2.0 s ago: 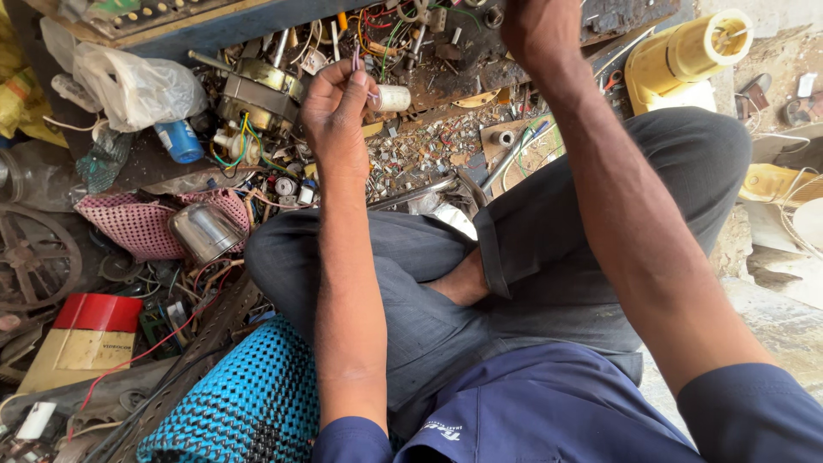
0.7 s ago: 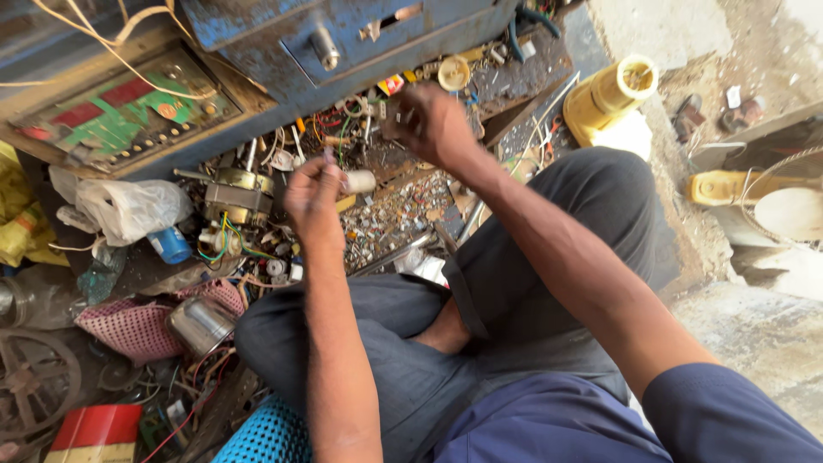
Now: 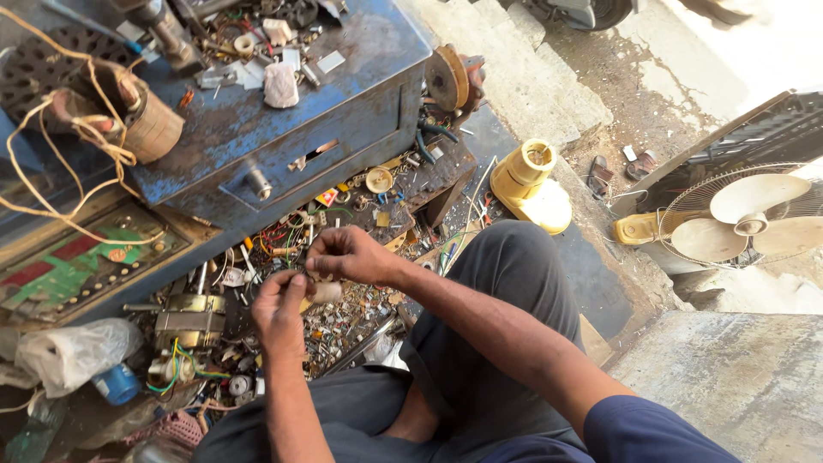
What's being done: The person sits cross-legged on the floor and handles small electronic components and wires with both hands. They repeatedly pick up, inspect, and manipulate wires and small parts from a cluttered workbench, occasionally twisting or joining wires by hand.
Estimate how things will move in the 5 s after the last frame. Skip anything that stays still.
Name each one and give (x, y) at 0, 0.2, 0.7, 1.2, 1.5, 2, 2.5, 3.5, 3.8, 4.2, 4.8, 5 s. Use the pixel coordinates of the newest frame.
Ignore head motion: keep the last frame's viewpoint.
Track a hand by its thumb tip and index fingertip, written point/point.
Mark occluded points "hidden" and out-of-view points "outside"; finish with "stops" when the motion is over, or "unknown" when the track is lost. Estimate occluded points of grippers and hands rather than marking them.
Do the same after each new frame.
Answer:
white cylindrical capacitor with wire leads: (327, 292) (314, 297) (316, 304) (320, 294) (322, 292) (327, 290) (331, 287) (315, 277) hidden hidden hidden hidden
right hand: (310, 264)/(312, 265) (317, 273)/(317, 272) (320, 275)/(316, 267) (320, 279)/(320, 265) (323, 282)/(322, 273) (321, 277)/(326, 269) (320, 267)/(326, 269) (314, 270)/(304, 261) (323, 273)/(322, 265) stops

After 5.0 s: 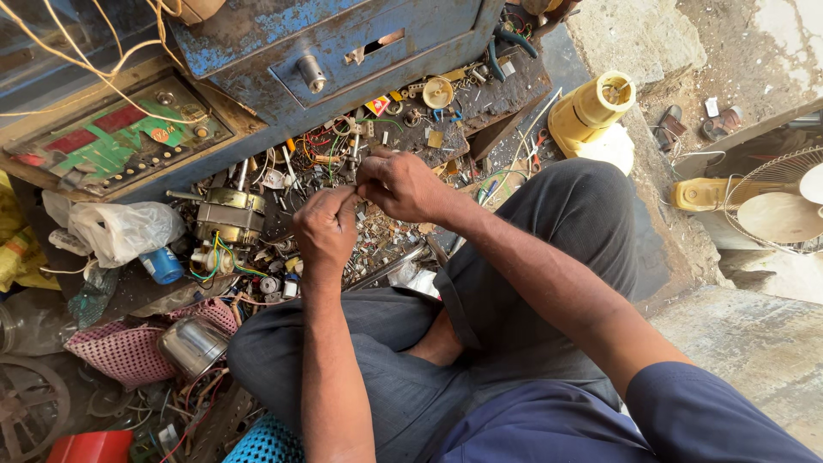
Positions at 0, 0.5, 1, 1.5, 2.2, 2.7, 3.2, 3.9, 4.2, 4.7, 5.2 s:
white cylindrical capacitor with wire leads: hidden (365, 204) (360, 203) (365, 203) (378, 146) (347, 189) (382, 204) (383, 214) (381, 212) (378, 210) (377, 207)
left hand: (354, 190)/(352, 188) (353, 194)/(353, 184) (329, 192)/(327, 184) (295, 188)/(289, 180) (322, 187)/(305, 172) (309, 187)/(282, 170) (367, 192)/(369, 182) (374, 189)/(373, 185) (376, 188)/(375, 185) (371, 188)/(370, 185) (366, 181)/(369, 174)
right hand: (361, 192)/(367, 186) (371, 182)/(377, 179) (354, 222)/(343, 193) (362, 225)/(363, 199) (371, 168)/(368, 131) (360, 204)/(347, 171) (379, 197)/(377, 175) (386, 182)/(387, 176) (389, 184)/(391, 186) (384, 189)/(385, 188) (388, 178)/(396, 176)

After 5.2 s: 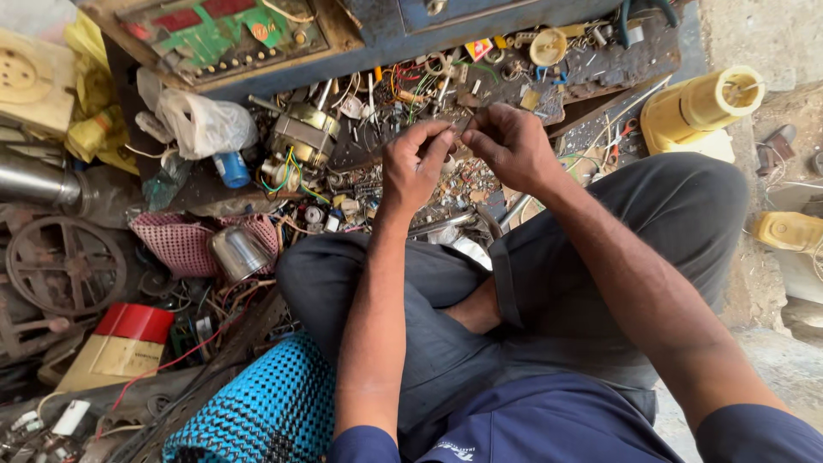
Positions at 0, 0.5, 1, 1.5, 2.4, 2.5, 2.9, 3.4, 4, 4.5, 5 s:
white cylindrical capacitor with wire leads: (449, 165) (453, 162) (457, 159) hidden hidden hidden hidden hidden (435, 163) (441, 155) (447, 146)
right hand: (468, 137)/(476, 138) (472, 151)/(463, 143) (458, 137)/(467, 147) (467, 134)/(471, 149) (466, 151)/(469, 139) (469, 144)/(470, 143) (465, 136)/(462, 146) (463, 155)/(457, 137) (476, 116)/(468, 124) (458, 128)/(461, 131) (466, 121)/(469, 132)

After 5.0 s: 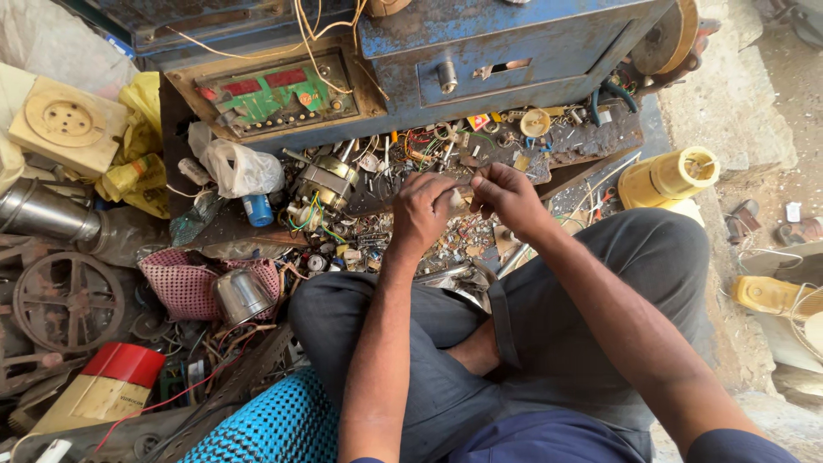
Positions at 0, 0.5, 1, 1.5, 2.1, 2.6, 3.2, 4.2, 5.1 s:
left hand: (449, 189)/(452, 182) (442, 186)/(438, 179) (419, 180)/(417, 176) (427, 186)/(423, 186) (450, 199)/(441, 194) (437, 193)/(433, 201) (436, 190)/(438, 198) (449, 205)/(450, 199) (458, 222)/(455, 223)
right hand: (474, 179)/(476, 189) (464, 185)/(466, 175) (446, 217)/(450, 189) (445, 223)/(448, 191) (449, 207)/(453, 197) (453, 208)/(455, 199) (449, 208)/(453, 211) (461, 203)/(464, 206) (481, 170)/(485, 176)

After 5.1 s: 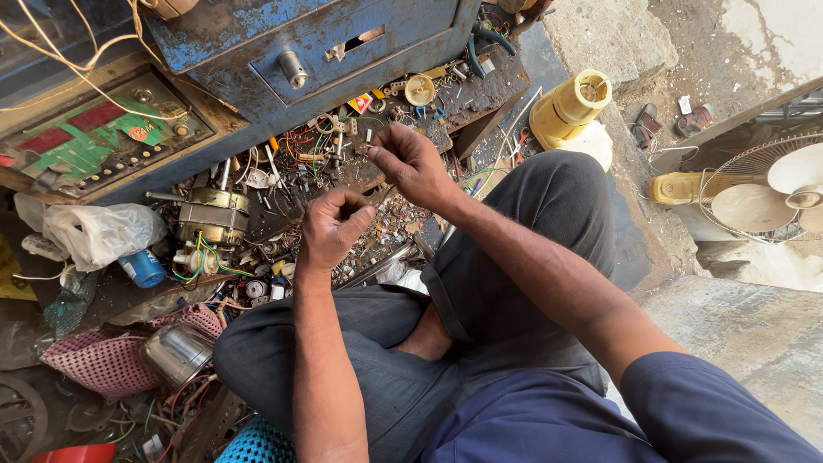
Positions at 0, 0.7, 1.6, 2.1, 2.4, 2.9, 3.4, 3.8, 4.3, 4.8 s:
left hand: (367, 212)/(365, 213) (351, 191)/(348, 178) (344, 189)/(341, 186) (345, 192)/(343, 183) (347, 190)/(347, 185) (344, 191)/(343, 190) (339, 187)/(340, 194) (310, 180)/(309, 178) (339, 144)/(340, 139) (334, 151)/(329, 145)
right hand: (371, 151)/(378, 155) (357, 185)/(354, 185) (356, 187)/(358, 187) (359, 187)/(358, 181) (357, 187)/(358, 184) (358, 186)/(357, 183) (367, 193)/(364, 191) (394, 141)/(392, 135) (386, 129)/(387, 130) (436, 83)/(437, 93)

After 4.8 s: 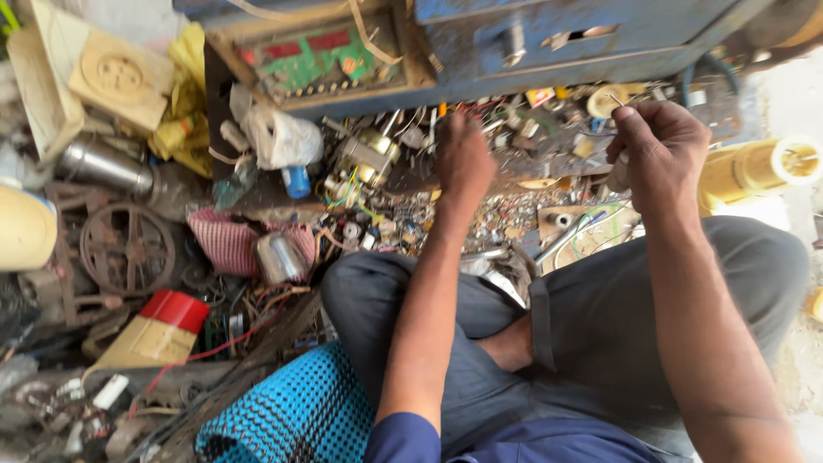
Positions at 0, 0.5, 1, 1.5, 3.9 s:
left hand: (479, 141)/(476, 134) (474, 161)/(468, 141) outside unknown
right hand: (621, 109)/(617, 119) outside/(685, 25) (690, 6)/(675, 40) (687, 7)/(671, 31) (682, 1)/(671, 22)

